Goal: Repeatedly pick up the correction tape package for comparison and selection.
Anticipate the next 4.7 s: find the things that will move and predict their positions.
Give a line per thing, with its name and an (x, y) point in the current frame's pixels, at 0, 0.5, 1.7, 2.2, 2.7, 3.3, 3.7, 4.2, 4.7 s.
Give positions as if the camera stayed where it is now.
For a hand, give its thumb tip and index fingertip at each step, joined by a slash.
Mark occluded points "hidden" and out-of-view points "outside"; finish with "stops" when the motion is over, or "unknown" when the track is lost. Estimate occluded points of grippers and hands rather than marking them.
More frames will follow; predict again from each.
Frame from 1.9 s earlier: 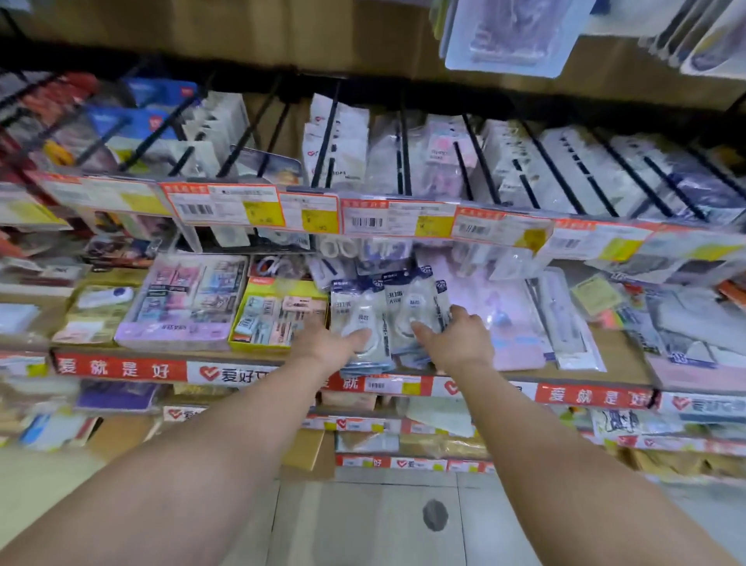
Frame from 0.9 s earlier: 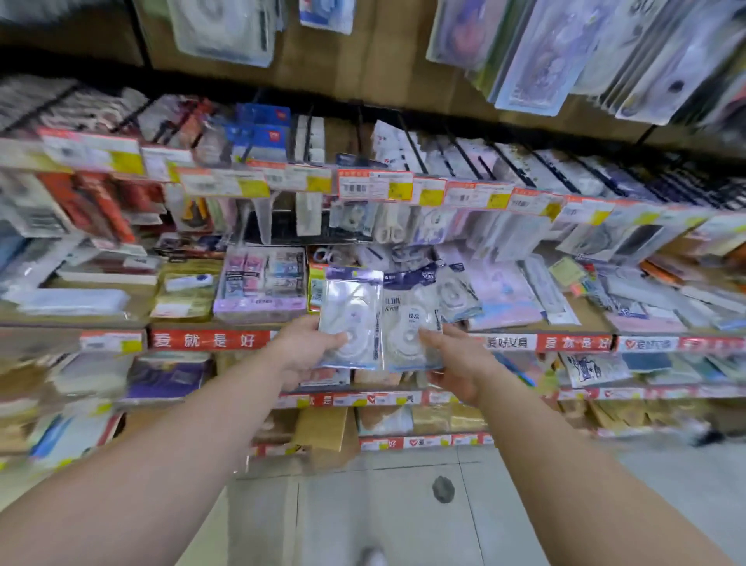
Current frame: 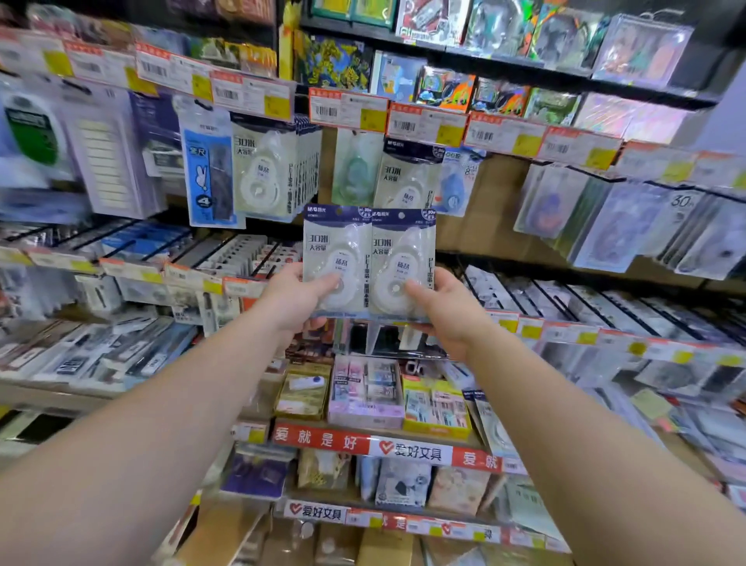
white correction tape package: (337, 261) (347, 208) (400, 205) (410, 194) (418, 191) (417, 193) (413, 191) (405, 199) (405, 199)
white correction tape package: (402, 264) (417, 209) (435, 159) hidden hidden hidden hidden hidden hidden
left hand: (340, 273)/(330, 269) (352, 221)/(345, 222) (402, 212)/(393, 210) (411, 199)/(405, 199) (422, 189)/(417, 197) (421, 202)/(415, 207) (414, 200)/(412, 200) (405, 257)/(381, 227) (496, 391)/(476, 366)
right hand: (403, 279)/(405, 272) (417, 223)/(417, 216) (421, 230)/(420, 228) (427, 217)/(427, 215) (438, 209)/(436, 211) (433, 218)/(436, 222) (431, 212)/(433, 216) (434, 259)/(450, 231) (564, 403)/(584, 387)

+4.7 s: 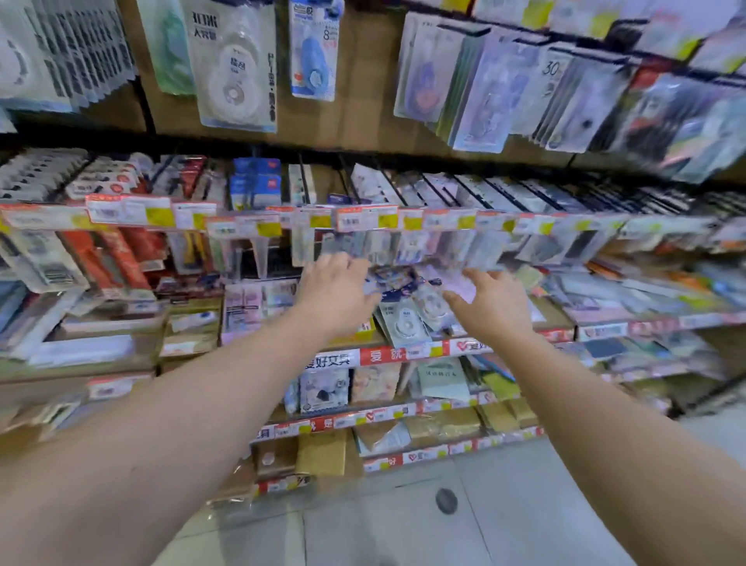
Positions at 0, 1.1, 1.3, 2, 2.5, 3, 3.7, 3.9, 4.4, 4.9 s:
white correction tape package: (403, 321) (402, 313) (405, 308) (347, 333) (223, 251) (135, 109) (127, 110) (130, 115) (121, 120) (121, 123)
white correction tape package: (432, 306) (432, 302) (438, 294) (396, 331) (294, 250) (233, 85) (222, 46) (215, 38) (201, 52) (198, 24)
left hand: (378, 290)/(360, 268) (414, 316)/(387, 325) (413, 312)/(392, 317) (358, 345)/(357, 346) (241, 261)/(228, 266) (151, 119)/(148, 133) (134, 118)/(145, 130) (135, 125)/(144, 133) (126, 130)/(137, 140) (123, 132)/(138, 142)
right hand: (443, 288)/(463, 271) (438, 308)/(445, 302) (444, 302)/(448, 297) (402, 350)/(405, 344) (297, 279)/(299, 263) (254, 118)/(265, 114) (255, 80)/(260, 77) (252, 72)/(255, 71) (245, 94)/(248, 90) (244, 63)/(251, 59)

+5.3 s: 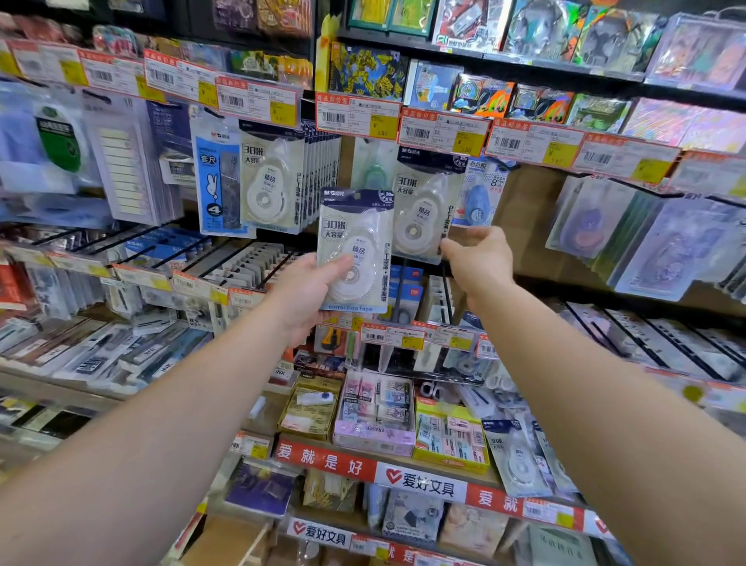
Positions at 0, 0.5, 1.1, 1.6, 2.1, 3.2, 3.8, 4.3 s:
white correction tape package: (354, 251) (425, 216) (427, 206) (442, 283) (422, 262) (425, 202) (420, 206) (421, 208)
left hand: (352, 259)/(356, 260) (423, 224)/(414, 219) (425, 213)/(421, 214) (415, 300)/(396, 269) (425, 256)/(408, 266) (411, 208)/(411, 207) (411, 249)/(392, 223) (418, 295)/(396, 269)
right hand: (447, 233)/(467, 227) (434, 226)/(435, 223) (435, 213)/(434, 212) (460, 289)/(466, 275) (431, 254)/(442, 250) (435, 189)/(434, 209) (427, 205)/(438, 214) (449, 261)/(477, 241)

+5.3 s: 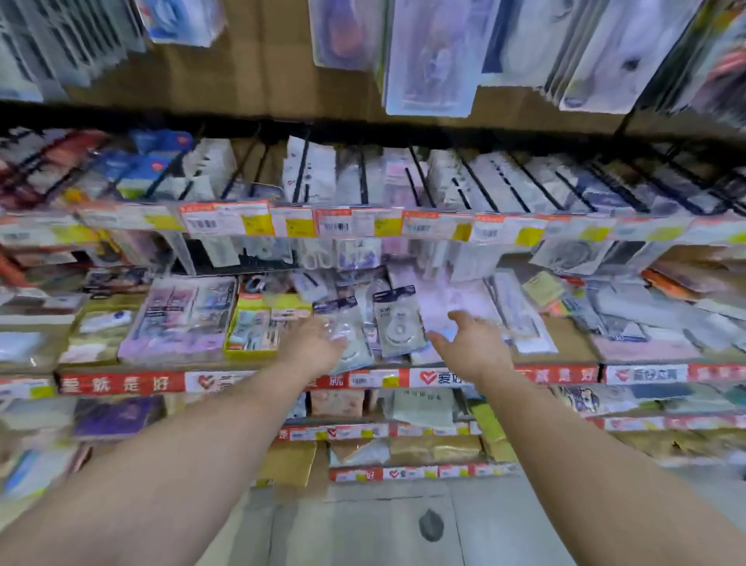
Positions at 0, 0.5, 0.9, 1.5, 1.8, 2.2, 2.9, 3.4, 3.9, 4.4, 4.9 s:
white correction tape package: (345, 335) (343, 332) (344, 327) (267, 355) (118, 342) outside outside outside outside outside outside
white correction tape package: (399, 321) (397, 320) (403, 314) (331, 353) (195, 331) outside outside outside outside outside outside
left hand: (347, 335)/(323, 322) (351, 335)/(312, 333) (354, 330)/(328, 334) (260, 375)/(262, 364) (109, 366)/(125, 353) outside outside outside outside outside outside
right hand: (430, 331)/(451, 314) (398, 323)/(421, 308) (399, 324)/(414, 318) (326, 381)/(332, 365) (189, 367)/(203, 342) outside/(13, 215) outside outside outside outside outside

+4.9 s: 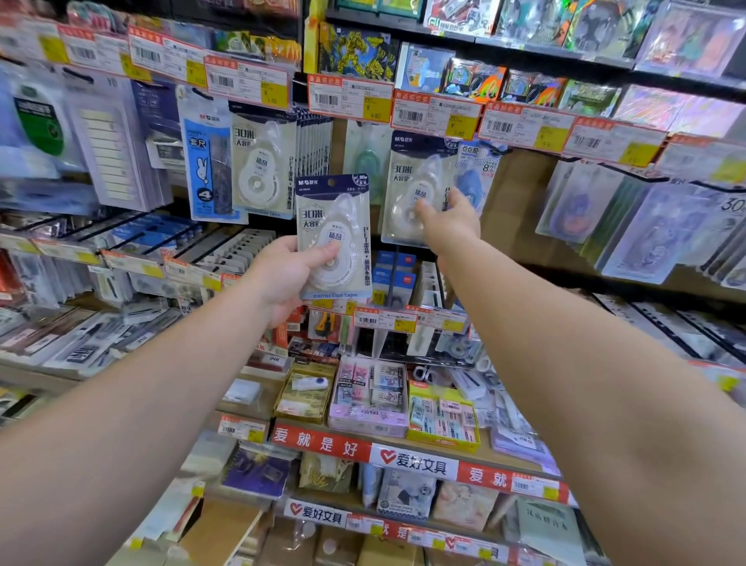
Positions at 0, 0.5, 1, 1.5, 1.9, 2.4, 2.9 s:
white correction tape package: (333, 237) (368, 229) (418, 192) stops
left hand: (339, 249)/(338, 247) (370, 250)/(367, 235) (410, 198)/(408, 184) (416, 185)/(420, 182) (413, 192)/(416, 192) (404, 206)/(385, 191) (410, 219)/(391, 208)
right hand: (423, 193)/(453, 183) (396, 231)/(402, 231) (426, 198)/(438, 194) (433, 185)/(428, 192) (429, 187)/(433, 197) (426, 197)/(446, 191) (421, 212)/(453, 194)

